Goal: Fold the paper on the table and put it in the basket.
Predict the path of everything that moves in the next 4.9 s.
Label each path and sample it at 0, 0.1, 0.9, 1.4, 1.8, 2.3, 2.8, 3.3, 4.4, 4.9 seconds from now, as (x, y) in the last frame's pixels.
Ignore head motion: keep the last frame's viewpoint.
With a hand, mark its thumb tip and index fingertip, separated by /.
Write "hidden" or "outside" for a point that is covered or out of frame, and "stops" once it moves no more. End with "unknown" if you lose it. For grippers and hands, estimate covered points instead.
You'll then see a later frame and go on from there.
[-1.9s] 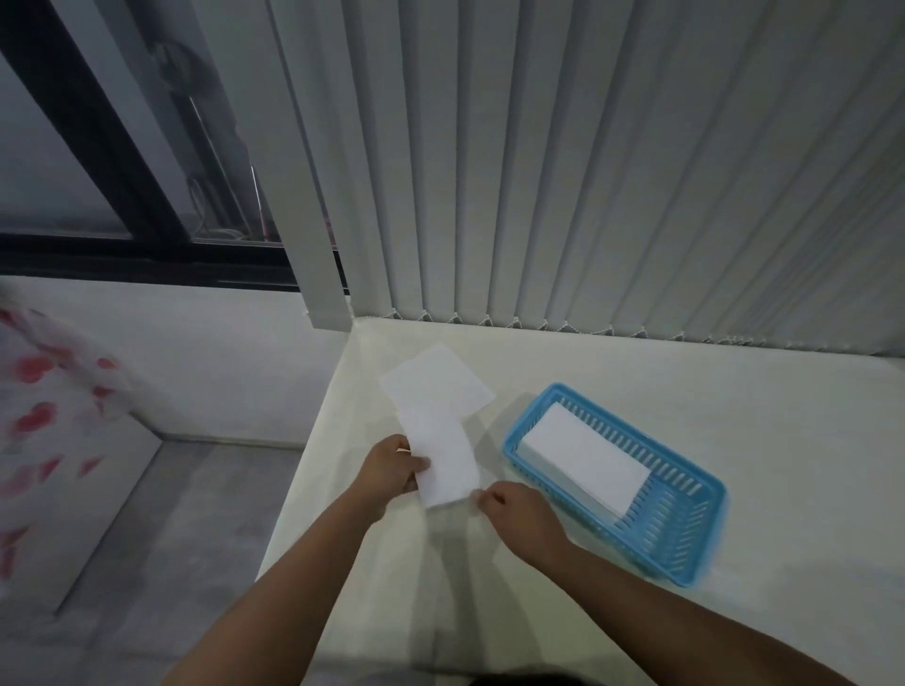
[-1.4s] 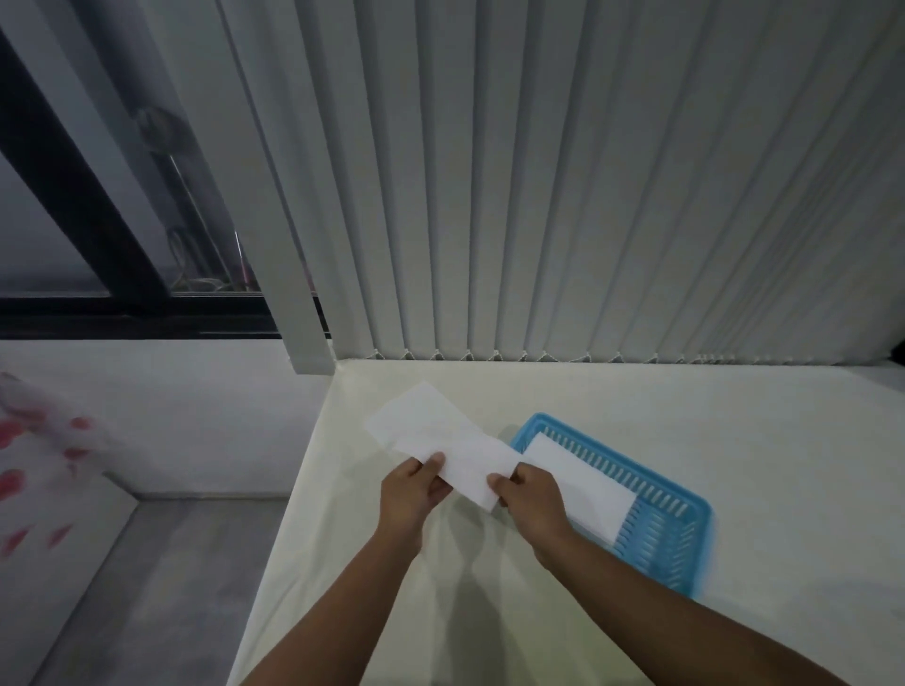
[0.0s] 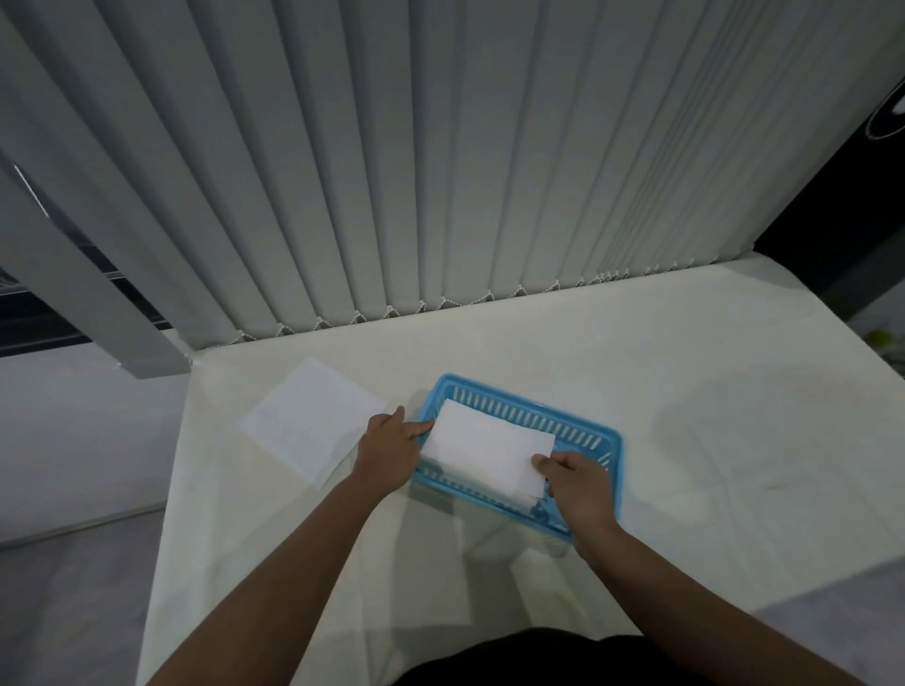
white paper napkin: (312, 419) (312, 419) (312, 419) (312, 419) (312, 419) (312, 419) (312, 417) (317, 430) (333, 428) (329, 394)
left hand: (405, 431)/(426, 412) (408, 433)/(430, 415) (410, 432)/(428, 417) (470, 451)/(464, 405) (475, 467)/(450, 403) (365, 436)/(337, 412) (273, 422)/(246, 402) (263, 414)/(250, 394) (305, 417)/(299, 413) (309, 409)/(303, 410)
right hand: (537, 456)/(538, 477) (535, 456)/(538, 474) (530, 454)/(539, 469) (495, 472)/(517, 425) (501, 487)/(528, 435) (460, 428)/(464, 387) (324, 384)/(322, 352) (308, 383)/(288, 364) (353, 420)/(368, 426) (361, 406)/(365, 419)

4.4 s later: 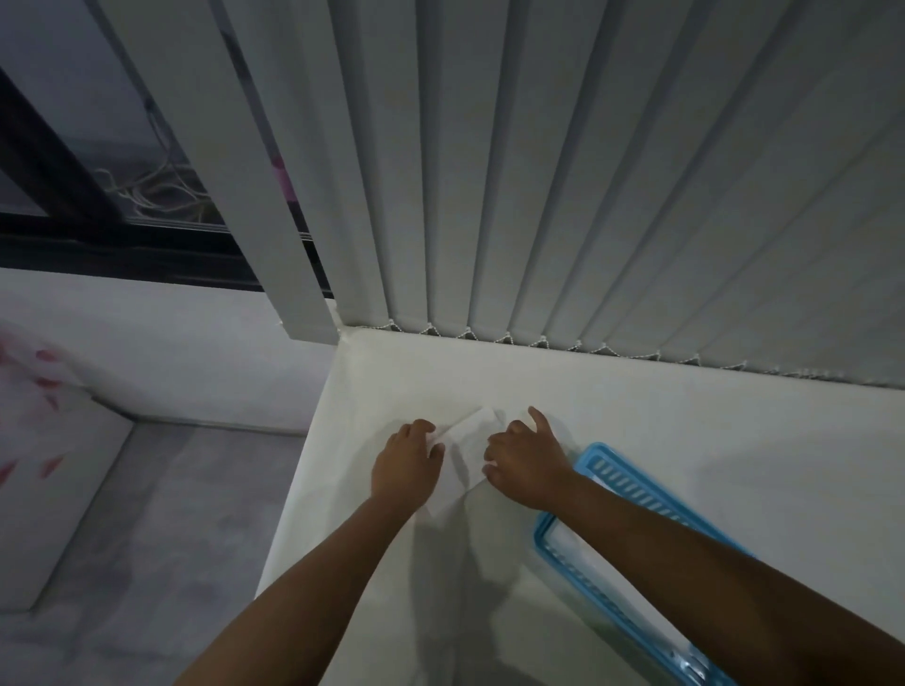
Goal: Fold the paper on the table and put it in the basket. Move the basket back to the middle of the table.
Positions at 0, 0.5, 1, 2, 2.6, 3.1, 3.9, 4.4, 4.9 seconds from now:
white paper napkin: (461, 457) (477, 432) (552, 495) (648, 570) (641, 558) (636, 558) (639, 560) (626, 550) (629, 553)
left hand: (439, 438)/(431, 428) (449, 437)/(445, 437) (555, 520)/(551, 500) (551, 509)/(561, 497) (546, 493)/(564, 484) (554, 500)/(563, 485) (580, 509)/(584, 471) (622, 585)/(603, 498) (580, 479)/(549, 451)
right hand: (486, 459)/(494, 465) (510, 460)/(507, 470) (587, 527)/(591, 524) (700, 623)/(708, 654) (698, 607)/(706, 635) (695, 601)/(695, 613) (703, 599)/(711, 571) (635, 600)/(660, 582) (761, 640)/(822, 624)

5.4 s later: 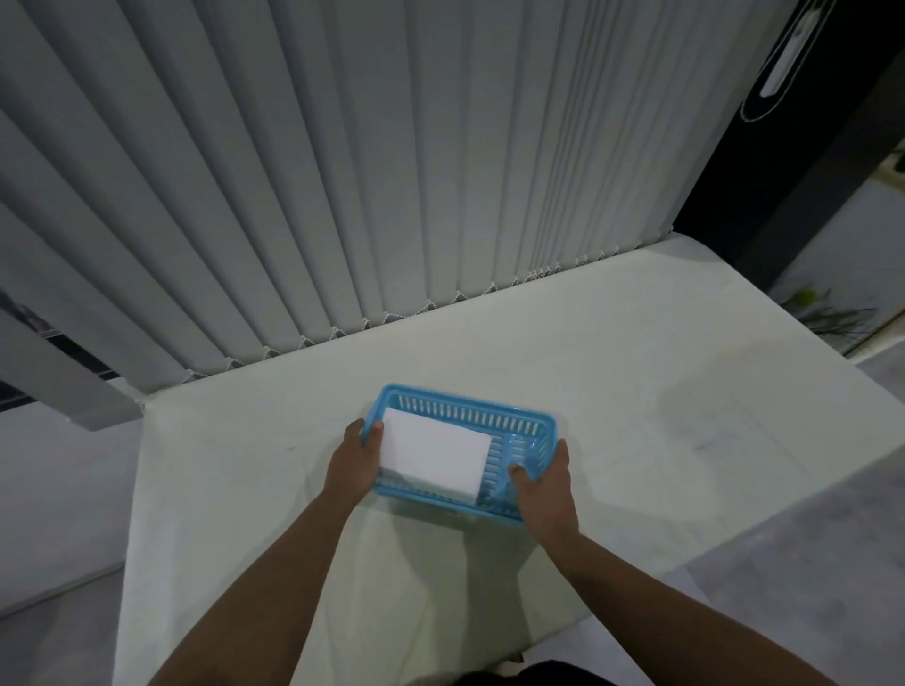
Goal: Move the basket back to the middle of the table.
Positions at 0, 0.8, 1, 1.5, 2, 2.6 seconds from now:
white paper napkin: (434, 451) (480, 405) (542, 380) (628, 296) (638, 289) (639, 283)
blue plastic basket: (458, 453) (502, 404) (564, 378) (645, 292) (651, 285) (648, 280)
left hand: (377, 423)/(366, 423) (417, 383)/(418, 395) (483, 362)/(482, 376) (581, 292)/(602, 302) (599, 286)/(611, 292) (604, 295)/(576, 303)
right hand: (509, 465)/(555, 441) (559, 399)/(581, 391) (621, 368)/(634, 359) (686, 263)/(687, 264) (685, 257)/(684, 259) (688, 263)/(694, 249)

